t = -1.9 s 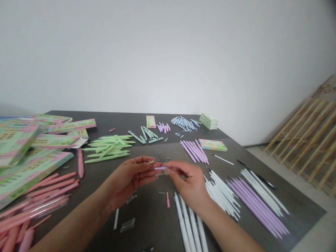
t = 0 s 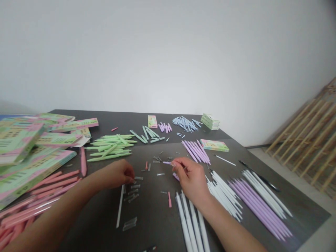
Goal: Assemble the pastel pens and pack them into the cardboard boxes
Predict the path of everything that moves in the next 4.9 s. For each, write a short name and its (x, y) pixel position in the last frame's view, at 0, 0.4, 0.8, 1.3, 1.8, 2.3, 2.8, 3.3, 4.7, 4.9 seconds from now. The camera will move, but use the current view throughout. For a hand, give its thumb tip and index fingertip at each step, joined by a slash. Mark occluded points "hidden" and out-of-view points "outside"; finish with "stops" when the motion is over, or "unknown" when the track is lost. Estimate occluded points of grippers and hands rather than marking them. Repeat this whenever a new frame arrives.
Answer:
small purple pen part: (167, 162) (167, 162) (168, 162) (167, 163) (166, 164) (161, 169) (161, 176) (160, 180) (170, 164) (170, 164)
small pink pen part: (146, 165) hidden hidden hidden hidden (157, 174) hidden hidden (147, 186) (140, 169)
left hand: (132, 180)/(132, 185) (147, 166)/(153, 164) (148, 173)/(154, 174) (147, 172)/(153, 174) (144, 171)/(150, 175) (160, 177)/(158, 180) (157, 185)/(158, 187) (157, 185)/(155, 189) (147, 188)/(145, 189) (140, 197)/(144, 198)
right hand: (175, 163)/(171, 167) (175, 163)/(172, 165) (175, 163)/(171, 165) (174, 164)/(170, 167) (173, 164)/(169, 167) (167, 169)/(163, 167) (170, 172)/(161, 177) (168, 177)/(158, 183) (174, 163)/(172, 170) (176, 164)/(172, 167)

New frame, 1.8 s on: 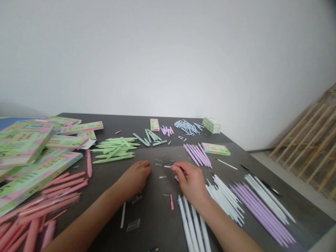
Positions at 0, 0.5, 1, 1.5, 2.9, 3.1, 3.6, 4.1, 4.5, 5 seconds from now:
small purple pen part: (169, 167) (164, 171) (164, 178) (162, 182) (172, 167) (172, 167) (167, 173) (165, 179) (169, 176) (165, 182)
small pink pen part: hidden (160, 176) hidden hidden (150, 188) (144, 171) stops
left hand: (147, 174)/(153, 177) (162, 179)/(161, 182) (160, 187)/(161, 189) (159, 187)/(158, 191) (150, 189)/(148, 190) (143, 199)/(147, 200) (157, 181)/(159, 179) (160, 183)/(164, 186) (161, 194)/(158, 191) (157, 191)/(157, 194)
right hand: (175, 167)/(171, 170) (170, 171)/(166, 170) (172, 175)/(164, 179) (171, 179)/(161, 184) (176, 166)/(174, 172) (178, 167)/(174, 170) (173, 173)/(167, 174) (170, 179)/(164, 183) (175, 175)/(169, 177) (169, 179)/(164, 178)

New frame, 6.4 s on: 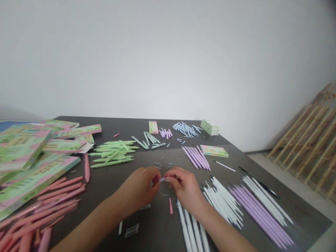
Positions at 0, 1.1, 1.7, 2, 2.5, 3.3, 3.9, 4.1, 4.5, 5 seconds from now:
small purple pen part: (163, 179) (172, 167) (175, 164) (173, 166) (164, 172) (165, 171) (167, 173) (166, 175) (166, 177) (180, 159)
left hand: (158, 181)/(159, 186) (131, 185)/(131, 188) (157, 169)/(162, 171) (160, 167)/(163, 165) (157, 170)/(155, 168) (156, 170)/(157, 168) (164, 176)/(163, 179) (164, 175)/(163, 180) (164, 177)/(162, 183) (130, 207)/(130, 209)
right hand: (168, 179)/(163, 181) (178, 165)/(176, 170) (182, 162)/(179, 165) (179, 164)/(176, 167) (171, 174)/(167, 173) (172, 173)/(167, 173) (172, 175)/(167, 175) (171, 175)/(168, 178) (169, 173)/(170, 186) (185, 157)/(184, 166)

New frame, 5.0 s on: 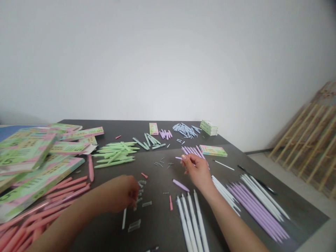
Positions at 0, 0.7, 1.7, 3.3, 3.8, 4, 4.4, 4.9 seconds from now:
small purple pen part: (179, 158) (184, 154) (218, 138) (182, 160) (174, 175) (179, 171) stops
white pen with black tip: (149, 251) (149, 251) (149, 251) (149, 251) (149, 251) (146, 245) (140, 234) (142, 220)
left hand: (133, 203)/(132, 205) (132, 214)/(135, 210) (141, 184)/(148, 179) unknown
right hand: (183, 156)/(183, 165) (189, 153)/(187, 160) (223, 140)/(221, 141) (183, 162)/(182, 155) (176, 176)/(173, 176) (180, 173)/(177, 174) (181, 171)/(177, 172) (182, 170)/(178, 171)

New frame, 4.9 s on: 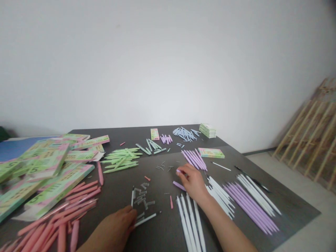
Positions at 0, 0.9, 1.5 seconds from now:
small purple pen part: (178, 172) (181, 168) (172, 184)
left hand: (132, 223)/(137, 229) (133, 220)/(138, 224) (140, 233)/(137, 244)
right hand: (180, 172)/(176, 173) (183, 169)/(180, 169) (173, 184)/(172, 188)

